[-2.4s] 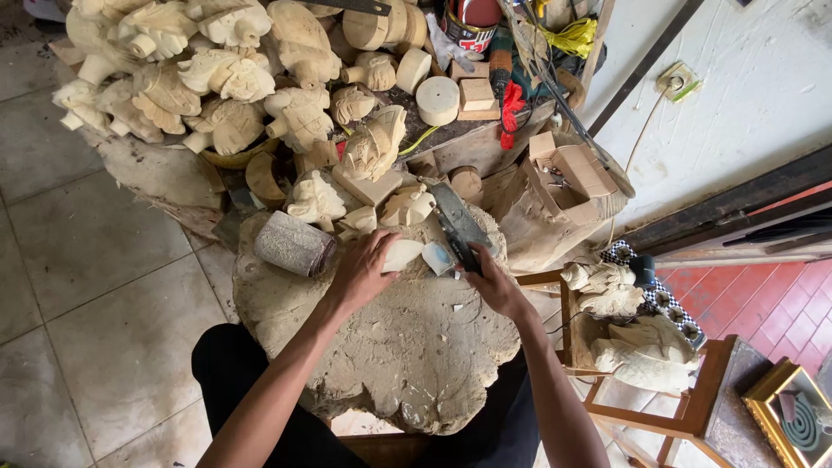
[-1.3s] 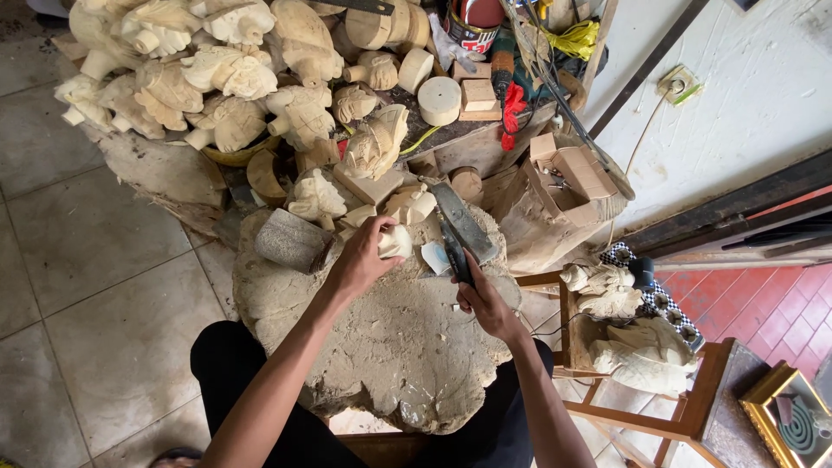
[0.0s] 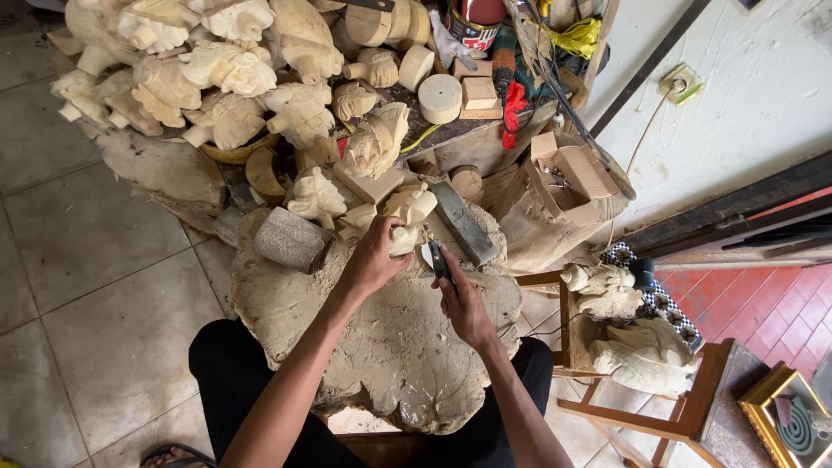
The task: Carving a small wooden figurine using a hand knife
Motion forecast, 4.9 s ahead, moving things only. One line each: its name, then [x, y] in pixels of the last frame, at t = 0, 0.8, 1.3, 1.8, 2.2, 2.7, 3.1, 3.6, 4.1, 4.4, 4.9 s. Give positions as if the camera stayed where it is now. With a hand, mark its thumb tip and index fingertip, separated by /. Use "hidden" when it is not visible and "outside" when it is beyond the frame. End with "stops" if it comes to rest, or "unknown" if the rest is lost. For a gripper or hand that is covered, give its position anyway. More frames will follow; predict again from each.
small pale wooden figurine: [403, 239] [402, 237] [400, 234] [398, 233] [397, 223] stops
dark-handled carving tool: [439, 263] [436, 264] [436, 265] [438, 256] [442, 241] [432, 241] [434, 241] [435, 241] [440, 235] stops
left hand: [407, 255]/[399, 224] [405, 254]/[403, 223] [396, 251]/[392, 215] [403, 264]/[399, 217] [402, 246]/[395, 196] [403, 245]/[401, 197] [402, 247]/[402, 198] [404, 245]/[400, 203] [400, 239]/[399, 200] [409, 238]/[407, 201] [411, 242]/[404, 205]
right hand: [444, 281]/[445, 249] [438, 282]/[439, 251] [438, 282]/[438, 251] [434, 273]/[435, 243] [441, 260]/[438, 232] [426, 257]/[421, 228] [428, 255]/[424, 228] [430, 254]/[426, 227] [439, 250]/[427, 222] stops

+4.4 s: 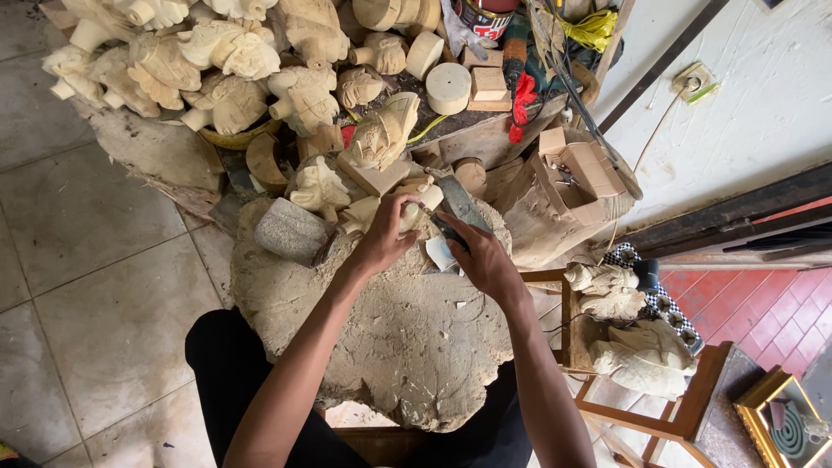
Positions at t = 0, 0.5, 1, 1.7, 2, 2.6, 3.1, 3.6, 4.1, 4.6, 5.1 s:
left hand: [416, 236]/[415, 198] [417, 240]/[411, 202] [408, 244]/[402, 208] [410, 245]/[404, 208] [410, 244]/[403, 208] [410, 239]/[400, 206] [412, 237]/[402, 204] [413, 235]/[403, 201] [411, 232]/[401, 201] [401, 225]/[404, 192] [397, 225]/[410, 200]

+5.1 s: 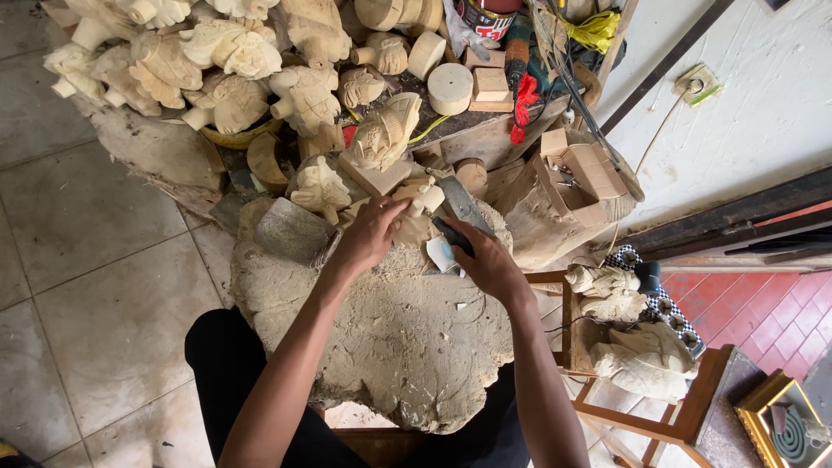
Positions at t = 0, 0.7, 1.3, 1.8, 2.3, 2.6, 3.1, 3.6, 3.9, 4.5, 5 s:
dark-handled carving tool: [452, 235] [444, 235] [441, 232] [443, 230] [438, 233] [436, 236] [437, 228] stops
right hand: [456, 254]/[442, 223] [445, 249]/[435, 220] [440, 248]/[432, 220] [441, 246]/[435, 214] [434, 252]/[428, 221] [436, 254]/[424, 224] [445, 240]/[426, 214] [447, 241]/[429, 215] [443, 241]/[425, 213] [446, 245]/[430, 217] [447, 246]/[433, 218]

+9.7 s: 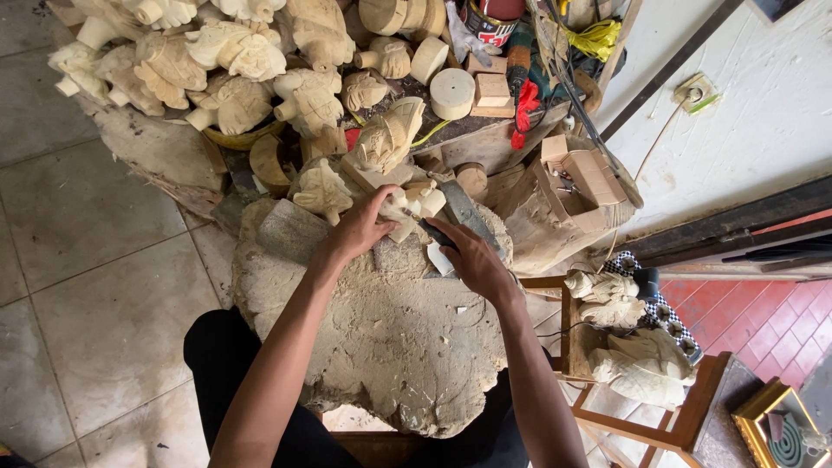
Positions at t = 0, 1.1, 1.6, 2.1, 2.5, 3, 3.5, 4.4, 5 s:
dark-handled carving tool: [438, 233] [436, 226] [435, 219] [434, 216] [439, 222] stops
right hand: [444, 246]/[425, 218] [443, 239]/[424, 215] [442, 229]/[423, 207] [443, 226]/[422, 204] [448, 235]/[428, 211] [449, 239]/[430, 213] stops

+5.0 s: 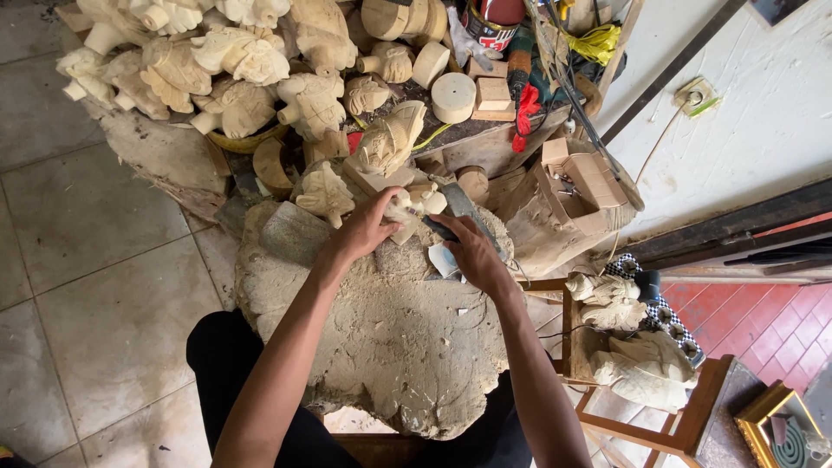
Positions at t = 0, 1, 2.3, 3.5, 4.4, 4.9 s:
left hand: [400, 228]/[401, 193] [409, 233]/[409, 197] [402, 231]/[403, 198] [401, 231]/[404, 198] [410, 238]/[396, 204] [413, 245]/[397, 220]

